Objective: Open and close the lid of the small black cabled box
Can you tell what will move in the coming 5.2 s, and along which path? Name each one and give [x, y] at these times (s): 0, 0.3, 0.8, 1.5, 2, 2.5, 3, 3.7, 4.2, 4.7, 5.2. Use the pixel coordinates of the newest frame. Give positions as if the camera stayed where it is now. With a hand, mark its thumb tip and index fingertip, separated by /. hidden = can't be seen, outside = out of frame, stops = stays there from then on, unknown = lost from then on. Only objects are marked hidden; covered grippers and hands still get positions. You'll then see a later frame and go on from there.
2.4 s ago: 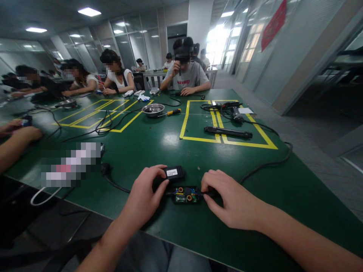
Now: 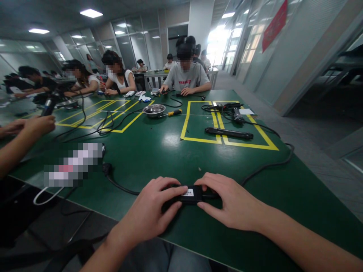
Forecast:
black plastic lid with white label: [189, 193] [189, 192] [189, 192] [189, 192] [182, 183] [177, 174] [177, 174] [177, 174] [175, 173] [189, 193] [178, 174]
left hand: [178, 200]/[190, 191] [178, 201]/[189, 191] [178, 200]/[190, 190] [177, 200]/[189, 191] [172, 189]/[178, 180] [167, 188]/[174, 189] [171, 193]/[178, 198] [170, 194]/[173, 201] [171, 178]/[178, 170] [182, 201]/[195, 191] [171, 179]/[173, 179]
right hand: [201, 202]/[194, 193] [200, 202]/[195, 193] [200, 202]/[194, 192] [201, 202]/[193, 192] [202, 201]/[197, 186] [205, 197]/[203, 198] [204, 196]/[202, 200] [206, 194]/[208, 199] [206, 195]/[206, 199] [210, 206]/[199, 188] [206, 198]/[203, 197]

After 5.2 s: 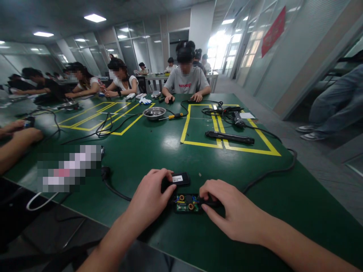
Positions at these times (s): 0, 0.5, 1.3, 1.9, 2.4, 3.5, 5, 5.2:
black plastic lid with white label: [178, 179] [178, 179] [178, 179] [178, 179] [178, 179] [192, 200] [189, 199] [188, 195]
left hand: [170, 184]/[172, 183] [170, 203]/[174, 208] [172, 203]/[176, 207] [166, 204]/[177, 201] [165, 204]/[176, 206] [182, 205]/[194, 198] [181, 211]/[192, 200] [179, 203]/[186, 191]
right hand: [206, 204]/[203, 204] [207, 203]/[202, 207] [209, 203]/[204, 211] [210, 204]/[206, 208] [211, 205]/[206, 208] [210, 207]/[208, 203] [202, 209]/[197, 201] [204, 212]/[197, 192]

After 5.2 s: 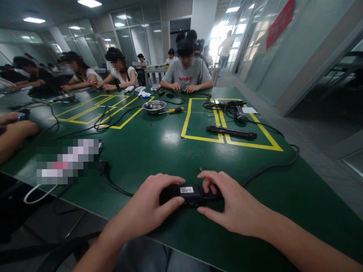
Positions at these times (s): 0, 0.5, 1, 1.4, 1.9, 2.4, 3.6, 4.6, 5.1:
black plastic lid with white label: [188, 190] [180, 174] [180, 174] [180, 174] [180, 174] [189, 192] [177, 176] stops
left hand: [179, 198]/[186, 186] [170, 184]/[173, 186] [168, 200]/[180, 201] [168, 197]/[174, 204] [171, 186]/[179, 186] [178, 198]/[191, 188] [168, 181]/[171, 177] [165, 195]/[178, 196] [168, 182]/[176, 183]
right hand: [203, 206]/[196, 187] [203, 198]/[201, 201] [207, 199]/[203, 205] [210, 199]/[207, 204] [209, 200]/[207, 204] [209, 207]/[195, 183] [205, 202]/[203, 197] [208, 197]/[201, 201] [209, 198]/[204, 202]

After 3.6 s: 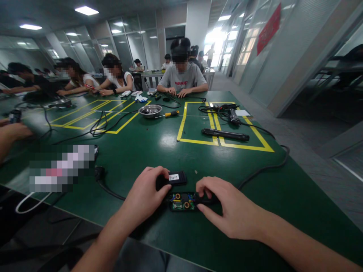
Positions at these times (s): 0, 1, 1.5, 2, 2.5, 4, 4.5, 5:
black plastic lid with white label: [174, 178] [175, 178] [176, 178] [185, 192] [182, 190] [179, 176] [185, 197] [184, 197]
left hand: [166, 183]/[169, 179] [162, 197]/[175, 199] [165, 185]/[173, 185] [173, 196]/[186, 189] [172, 196]/[180, 187] [167, 183]/[179, 181] [173, 203]/[187, 196] [174, 204]/[185, 193]
right hand: [202, 203]/[200, 198] [204, 198]/[198, 202] [206, 200]/[201, 203] [205, 199]/[197, 192] [202, 205]/[193, 185] [203, 199]/[199, 203] [204, 209]/[192, 187] [197, 207]/[189, 194]

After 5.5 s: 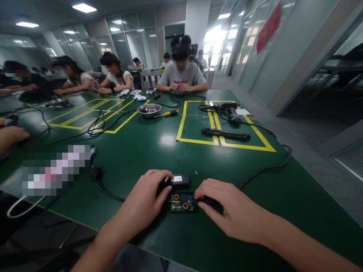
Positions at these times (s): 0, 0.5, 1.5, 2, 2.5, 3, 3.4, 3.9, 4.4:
black plastic lid with white label: [178, 180] [177, 182] [177, 182] [175, 179] [185, 197] [186, 198] [185, 198] [185, 198] [175, 183]
left hand: [166, 185]/[174, 179] [160, 203]/[175, 205] [163, 189]/[178, 187] [167, 185]/[177, 180] [174, 205]/[187, 202] [175, 208]/[185, 195] [175, 208]/[185, 195] [174, 208]/[184, 195] [162, 188]/[170, 191]
right hand: [201, 203]/[196, 206] [200, 201]/[196, 208] [202, 200]/[199, 204] [206, 200]/[203, 203] [201, 209]/[191, 193] [200, 207]/[191, 196] [199, 207]/[191, 198] [201, 208]/[192, 194] [204, 201]/[200, 204]

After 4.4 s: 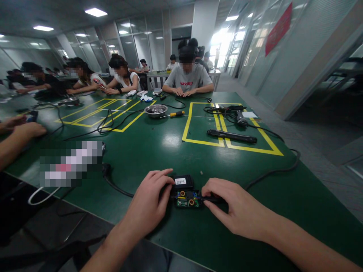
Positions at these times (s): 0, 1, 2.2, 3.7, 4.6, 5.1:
black plastic lid with white label: [181, 182] [181, 183] [188, 197] [188, 195] [179, 179] [179, 179]
left hand: [168, 186]/[175, 189] [165, 202]/[182, 203] [176, 204]/[192, 197] [175, 202]/[185, 193] [164, 201]/[177, 199] [165, 200]/[180, 201]
right hand: [209, 201]/[205, 204] [211, 203]/[205, 207] [203, 207]/[193, 195] [204, 209]/[193, 186] [210, 204]/[199, 203] [210, 204]/[197, 206]

